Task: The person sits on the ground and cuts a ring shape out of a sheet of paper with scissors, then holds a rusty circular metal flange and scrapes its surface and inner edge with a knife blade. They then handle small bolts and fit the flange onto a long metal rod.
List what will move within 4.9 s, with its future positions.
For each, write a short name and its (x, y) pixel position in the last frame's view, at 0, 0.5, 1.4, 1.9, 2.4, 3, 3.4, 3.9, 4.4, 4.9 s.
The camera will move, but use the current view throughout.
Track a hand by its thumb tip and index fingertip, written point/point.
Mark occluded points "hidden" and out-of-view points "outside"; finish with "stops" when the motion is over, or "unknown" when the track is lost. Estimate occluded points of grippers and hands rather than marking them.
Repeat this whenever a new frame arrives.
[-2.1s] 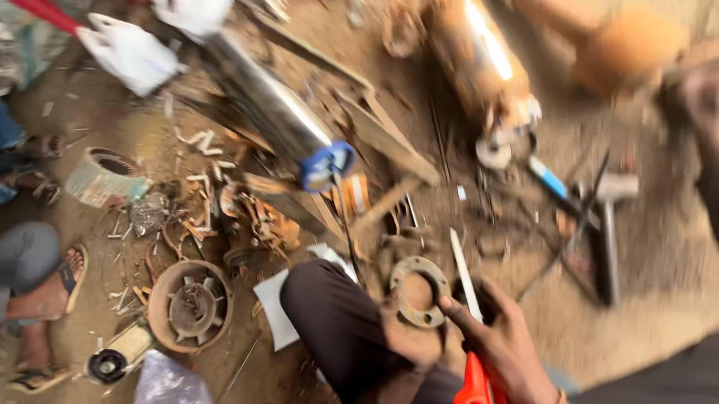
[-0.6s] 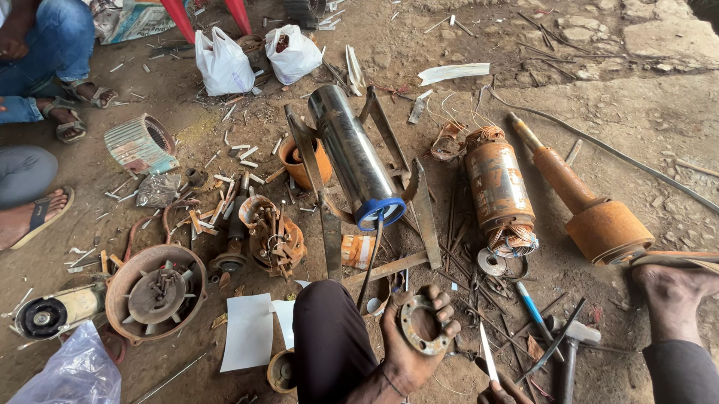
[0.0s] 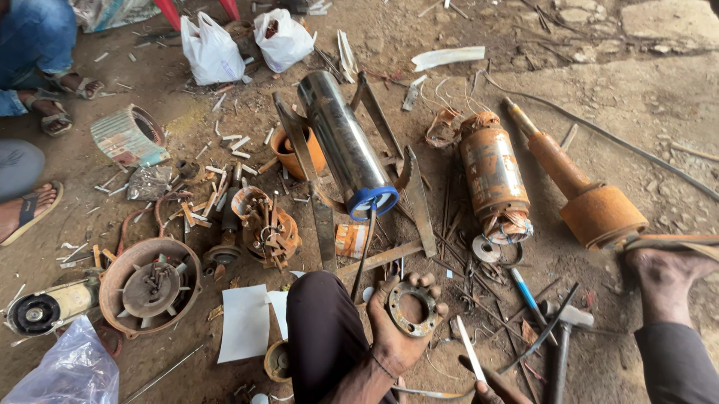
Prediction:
rusty circular metal flange: (412, 309) (418, 329) (426, 338) (410, 336) (411, 332) (414, 340) (413, 340) (417, 326) (415, 334) (442, 327)
red-handled scissors: (479, 370) outside outside outside outside outside outside outside outside outside
left hand: (394, 276)/(408, 287) (400, 292)/(412, 310) (417, 307)/(418, 323) (398, 308)/(400, 322) (399, 301)/(400, 315) (409, 310)/(409, 319) (408, 310)/(407, 318) (411, 306)/(419, 309) (411, 302)/(430, 311) (421, 285)/(470, 302)
right hand: (496, 370)/(482, 360) outside outside outside outside outside outside unknown

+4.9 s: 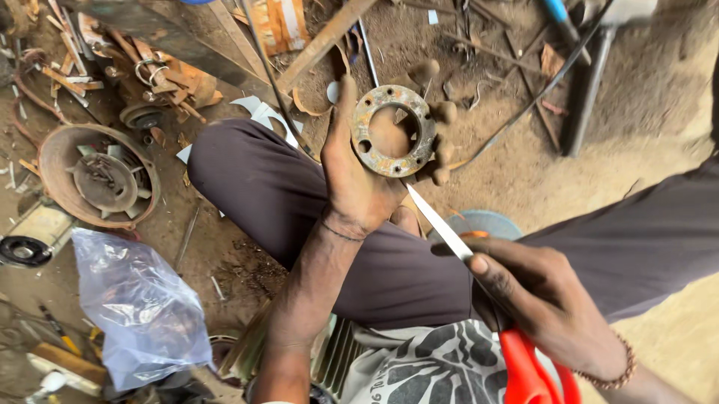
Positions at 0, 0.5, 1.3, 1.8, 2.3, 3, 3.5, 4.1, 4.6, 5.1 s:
rusty circular metal flange: (393, 131) (398, 154) (382, 142) (393, 154) (399, 161) (392, 147) (400, 156) (398, 159) (386, 156) (339, 128)
red-handled scissors: (492, 297) (473, 289) (461, 292) (438, 280) (450, 276) (450, 256) (469, 272) (468, 263) (413, 253) (454, 147)
left hand: (345, 76)/(432, 73) (370, 98)/(414, 132) (337, 102)/(393, 97) (345, 103)/(420, 117) (386, 107)/(406, 145) (356, 106)/(413, 103) (357, 97)/(432, 132) (378, 110)/(424, 134) (349, 119)/(391, 128) (302, 84)/(339, 83)
right hand: (475, 259)/(447, 251) (448, 229)/(427, 251) (455, 241)/(429, 235) (432, 232)/(408, 229) (448, 210)/(410, 200) (449, 218)/(427, 219) (454, 229)/(428, 209) (446, 203)/(430, 221) (423, 221)/(421, 212) (485, 146)/(487, 127)

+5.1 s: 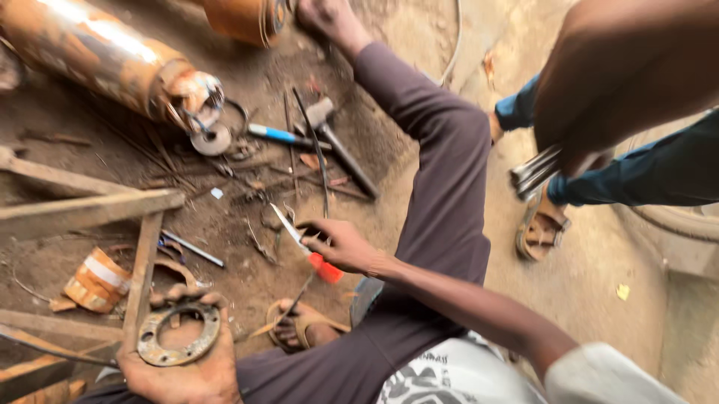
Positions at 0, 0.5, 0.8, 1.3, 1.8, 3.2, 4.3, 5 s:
rusty circular metal flange: (179, 332) (183, 330) (181, 334) (184, 333) (230, 309) (296, 285) (302, 279) (301, 277)
bunch of small steel bolts: (535, 173) (554, 214) (546, 219) (489, 176) (474, 169) (352, 250) stops
left hand: (118, 333)/(151, 305) (129, 322)/(154, 294) (130, 329)/(161, 296) (132, 331)/(163, 302) (238, 295)/(232, 284) (321, 264)/(313, 258) (322, 264)/(323, 264) (321, 261)/(325, 265)
right hand: (312, 241)/(304, 228) (612, 198)/(553, 168) (607, 230)/(544, 189) (555, 188)/(521, 155) (535, 165)/(479, 138) (341, 242)/(334, 245) (342, 254)/(332, 245) (342, 250)/(335, 244)

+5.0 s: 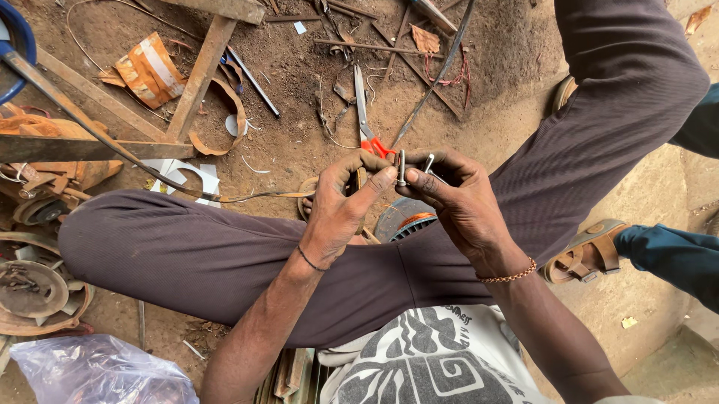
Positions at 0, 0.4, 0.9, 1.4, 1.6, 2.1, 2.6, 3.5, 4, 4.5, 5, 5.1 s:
rusty circular metal flange: (359, 180) (361, 179) (392, 169) (359, 257) (317, 259) (308, 257) (376, 257) (134, 280) (229, 246) (207, 264) (263, 226) (270, 206)
red-handled scissors: (365, 129) (365, 129) (365, 129) (365, 129) (365, 129) (365, 129) (365, 129) (364, 122) (357, 49) outside stops
bunch of small steel bolts: (413, 168) (414, 166) (437, 147) (334, 178) (302, 188) (234, 209) (234, 209) (234, 209) (234, 209) (234, 209) hidden hidden
long flat dark cable: (281, 194) (281, 194) (281, 194) (281, 194) (281, 194) (281, 194) (281, 194) (281, 194) (281, 194) (281, 194) (358, 134) (331, 119)
left hand: (390, 173)/(389, 179) (393, 172)/(392, 178) (411, 171)/(393, 149) (379, 264)/(369, 235) (333, 264)/(325, 240) (318, 268)/(326, 241) (373, 252)/(371, 209) (182, 287)/(191, 263) (242, 254)/(244, 200) (227, 248)/(239, 189) (199, 235)/(223, 184) (204, 223)/(217, 175)
right hand: (416, 173)/(409, 161) (416, 172)/(409, 161) (433, 141)/(415, 136) (289, 204)/(288, 198) (233, 221)/(227, 213) (295, 204)/(279, 200) (413, 209)/(386, 196) (343, 139)/(350, 98) (362, 73)/(359, 13) outside outside (398, 60)/(378, 26)

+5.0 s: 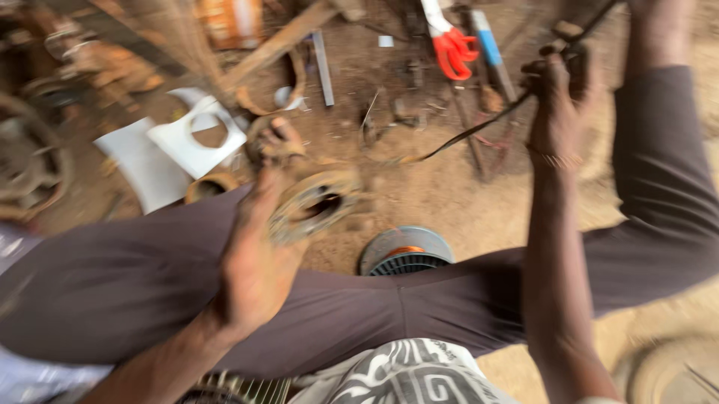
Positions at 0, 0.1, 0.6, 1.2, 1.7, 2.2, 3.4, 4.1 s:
rusty circular metal flange: (315, 206) (323, 191) (345, 181) (352, 193) (357, 217) (360, 240) (381, 209) (406, 232)
long flat dark cable: (410, 159) (402, 134) (387, 165) (389, 185) (367, 212) (398, 198) (308, 156) (363, 139)
left hand: (260, 190)/(292, 152) (263, 181)/(285, 142) (320, 196)/(351, 152) (329, 209)/(358, 162) (366, 245)/(369, 184) (370, 261)/(363, 199) (386, 223)/(398, 169) (467, 256)/(433, 195)
right hand: (546, 61)/(557, 36) (503, 117)/(493, 81) (405, 202)/(408, 185) (410, 235)/(408, 233) (399, 240)/(389, 245) (393, 251)/(391, 240) (402, 240)/(400, 238) (480, 220)/(418, 198)

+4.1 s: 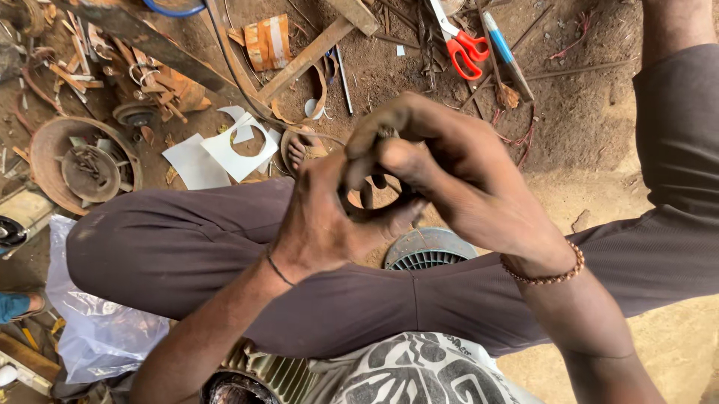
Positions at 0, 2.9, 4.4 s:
rusty circular metal flange: (374, 189) outside (426, 213)
long flat dark cable: (382, 140) outside (403, 178)
left hand: (424, 205)/(404, 159) (512, 42)/outside (435, 248)/(418, 204)
right hand: (397, 146)/(368, 146) outside (453, 223)/(445, 218)

